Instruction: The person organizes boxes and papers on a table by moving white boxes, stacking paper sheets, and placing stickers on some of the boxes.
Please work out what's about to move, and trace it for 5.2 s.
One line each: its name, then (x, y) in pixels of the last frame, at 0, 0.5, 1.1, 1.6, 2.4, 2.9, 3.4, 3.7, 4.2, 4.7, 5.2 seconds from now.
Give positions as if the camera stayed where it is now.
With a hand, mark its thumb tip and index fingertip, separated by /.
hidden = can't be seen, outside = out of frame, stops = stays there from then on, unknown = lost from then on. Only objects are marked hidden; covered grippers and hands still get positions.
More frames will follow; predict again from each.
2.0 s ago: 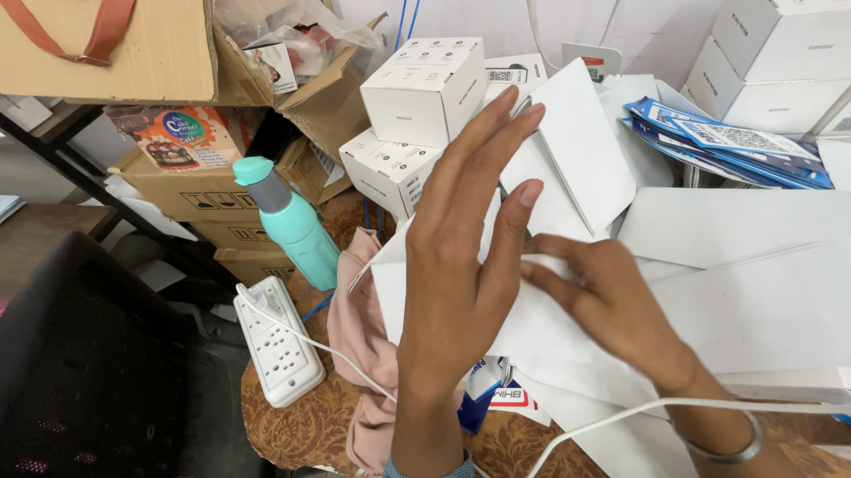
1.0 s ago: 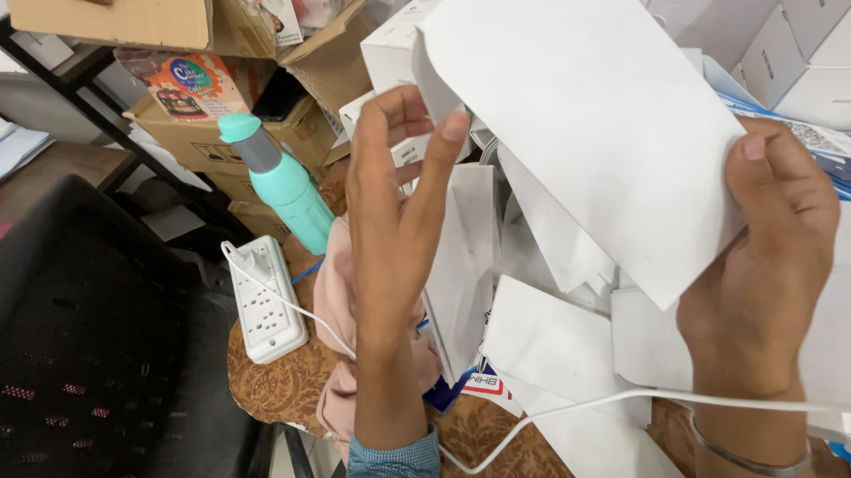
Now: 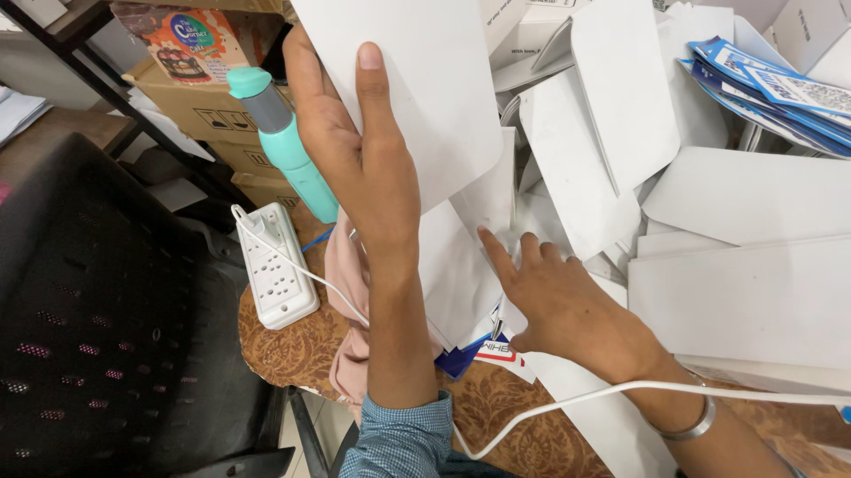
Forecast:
white folded plastic stand: (425, 93) (427, 88) (555, 65) hidden hidden hidden hidden hidden hidden hidden hidden
white folded plastic stand: (592, 295) (542, 262) (683, 156) (683, 78) (472, 98) (472, 96) (534, 104) (655, 147) (823, 175) hidden hidden
white folded plastic stand: hidden hidden (552, 310) (552, 310) (552, 310) (562, 272) (645, 184) (722, 172) outside outside (471, 90)
white folded plastic stand: hidden hidden hidden hidden hidden hidden hidden hidden (519, 187) (519, 187) (563, 192)
left hand: (369, 54)/(357, 24) (373, 60)/(371, 38) (493, 78)/(495, 36) (715, 186)/(712, 103) (440, 62)/(421, 19) (420, 63)/(408, 30) (488, 74)/(470, 33) (611, 110)/(600, 75) (773, 206)/(738, 132) (720, 151)/(693, 89) (407, 90)/(402, 51)
right hand: (520, 355)/(490, 225) (538, 319)/(554, 166) (788, 145)/(830, 79) (716, 137)/(750, 52) (515, 354)/(501, 211) (546, 331)/(552, 175) (626, 203)/(742, 72) (646, 178)/(775, 72) outside (731, 167)/outside (508, 260)/(591, 117)

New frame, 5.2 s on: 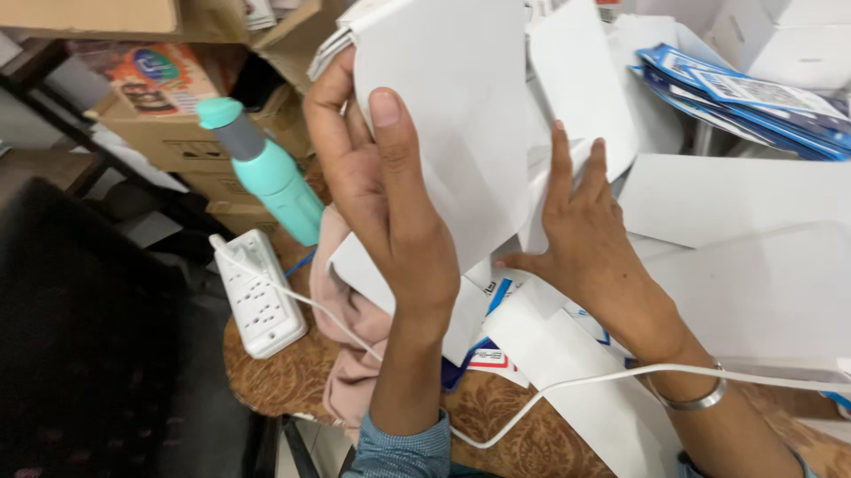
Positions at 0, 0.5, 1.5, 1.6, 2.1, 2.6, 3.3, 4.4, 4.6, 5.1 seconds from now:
white folded plastic stand: (459, 126) (315, 133) hidden hidden hidden hidden hidden hidden hidden hidden
white folded plastic stand: (545, 199) (657, 101) (483, 153) (470, 148) (249, 102) (281, 94) (322, 102) (363, 114) (357, 113) (353, 111)
white folded plastic stand: (366, 272) (366, 272) (366, 272) (366, 272) (446, 284) (427, 279) (538, 195) (601, 210) (565, 221) (554, 217)
left hand: (390, 115)/(382, 76) (342, 114)/(340, 80) (462, 115)/(457, 91) (435, 103)/(440, 86) (203, 126)/(211, 108) (199, 100)/(214, 90) (230, 100)/(240, 86) (282, 91)/(292, 79) (276, 96)/(286, 81) (269, 101)/(281, 89)
right hand: (497, 267)/(566, 124) (600, 169)/(695, 90) (505, 227)/(557, 94) (509, 214)/(563, 96) (420, 330)/(423, 215) (420, 336)/(422, 228) (555, 165)/(557, 148) (563, 273)/(531, 182) (559, 269)/(537, 175) (543, 274)/(531, 154)

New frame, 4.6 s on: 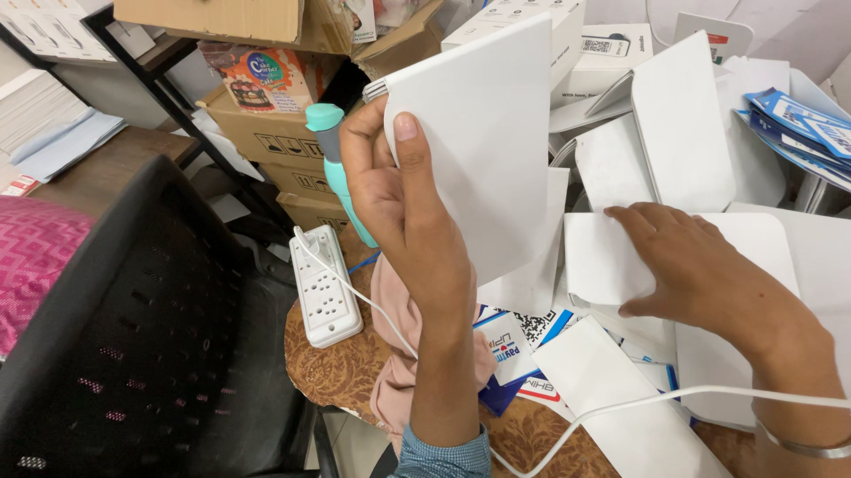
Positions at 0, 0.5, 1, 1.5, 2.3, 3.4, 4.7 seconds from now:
white folded plastic stand: (481, 149) (478, 146) (517, 156) (649, 152) hidden hidden hidden
white folded plastic stand: (638, 259) (631, 256) (770, 143) (729, 182) (580, 172) (402, 140) hidden
white folded plastic stand: hidden hidden (684, 261) (684, 261) (684, 261) (675, 147) (567, 199)
left hand: (405, 125)/(411, 111) (400, 130)/(406, 118) (435, 133)/(446, 124) (658, 151)/(644, 146) (470, 124)/(490, 128) (334, 127)/(350, 110) (512, 134)/(510, 106)
right hand: (629, 308)/(617, 211) (617, 314)/(618, 191) (692, 202)/(817, 99) (660, 214)/(765, 112) (658, 294)/(694, 155) (632, 288)/(728, 105) (706, 271)/(708, 154)

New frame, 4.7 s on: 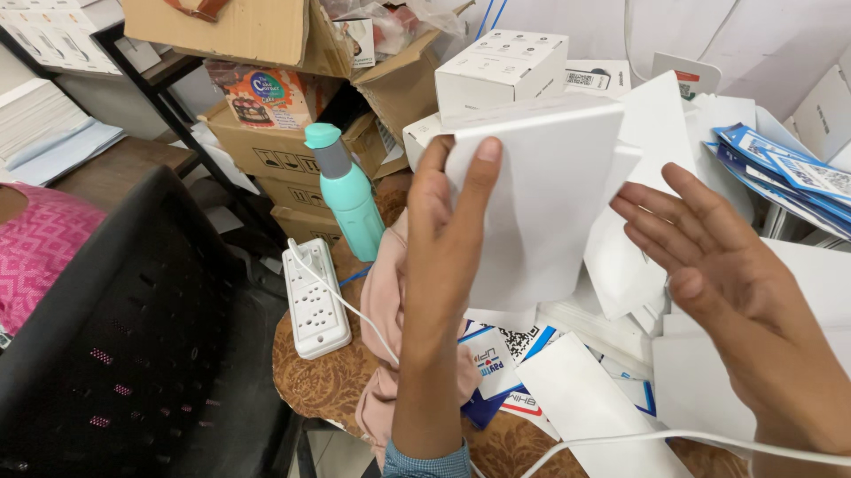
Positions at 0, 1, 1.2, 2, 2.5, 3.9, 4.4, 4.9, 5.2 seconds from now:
white folded plastic stand: (539, 206) (550, 223) (576, 235) (560, 253) (574, 244) (681, 352) (664, 375) (689, 394) (735, 376)
left hand: (491, 148)/(492, 125) (513, 157)/(514, 154) (558, 177)/(531, 181) (470, 155)/(474, 146) (424, 171)/(448, 151) (657, 396)/(719, 249) (793, 378)/(847, 257) unknown
right hand: (660, 272)/(668, 171) (591, 269)/(597, 223) (581, 267)/(598, 217) (607, 238)/(619, 200) (622, 214)/(625, 189) (640, 393)/(706, 290) (634, 431)/(687, 346) (640, 451)/(667, 397) (663, 425)/(748, 356)

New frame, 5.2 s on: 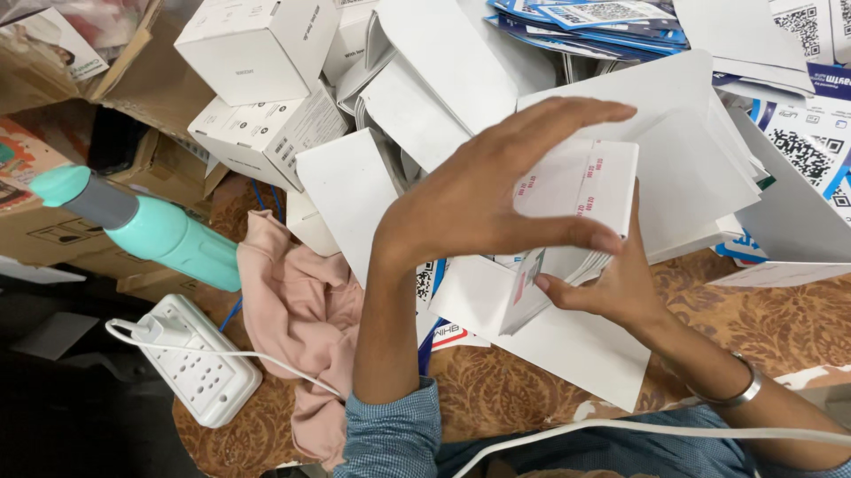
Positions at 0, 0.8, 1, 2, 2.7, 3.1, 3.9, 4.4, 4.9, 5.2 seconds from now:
white folded plastic stand: (572, 212) (481, 206) (504, 184) hidden outside outside hidden hidden hidden hidden
white folded plastic stand: hidden (641, 196) (641, 196) (641, 196) (641, 196) (641, 196) (629, 171) (600, 163) (475, 214) (453, 155)
left hand: (604, 249)/(616, 111) (495, 275)/(518, 128) (510, 262)/(528, 102) (732, 145)/(744, 61) (706, 133)/(719, 45) (614, 94)/outside (485, 77)/outside (446, 70)/outside (427, 72)/outside (414, 56)/outside
right hand: (544, 284)/(581, 190) (487, 313)/(523, 189) (510, 306)/(556, 178) unknown

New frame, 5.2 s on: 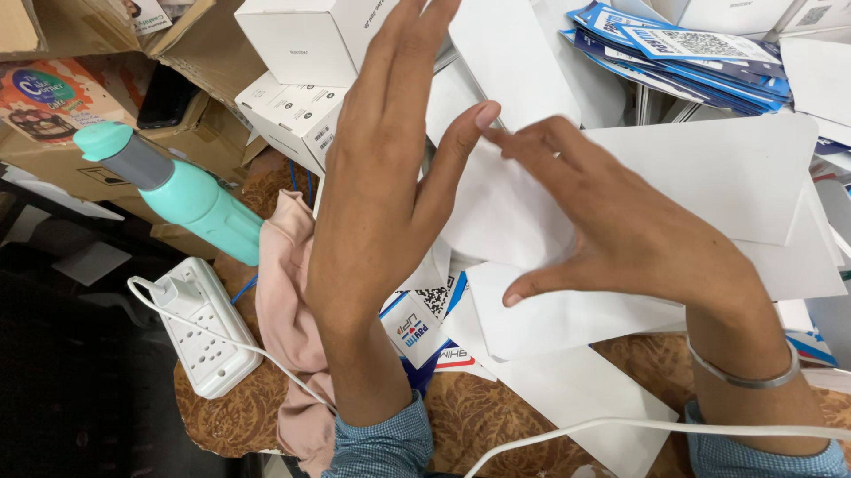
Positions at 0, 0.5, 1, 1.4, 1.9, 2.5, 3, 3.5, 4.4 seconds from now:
white folded plastic stand: (505, 206) (618, 130) (491, 101) (319, 80) (263, 86) (408, 135) hidden hidden hidden
white folded plastic stand: (572, 316) (572, 316) (572, 316) (576, 290) (585, 280) (671, 91) (493, 150) (527, 173) (525, 179)
left hand: (487, 105)/(444, 14) (558, 139)/(498, 64) (611, 161)/(581, 141) (464, 88)/(416, 63) (409, 98)/(295, 25) (554, 248)/(477, 181) (599, 303)/(554, 173) (470, 132)/(556, 100) (464, 128)/(533, 98)
right hand: (511, 304)/(492, 128) (580, 139)/(673, 13) (569, 160)/(597, 46) (553, 366)/(472, 233) (527, 353)/(450, 240) (571, 195)/outside (531, 235)/(559, 63) (662, 258)/(667, 122) (650, 227)/(636, 142)

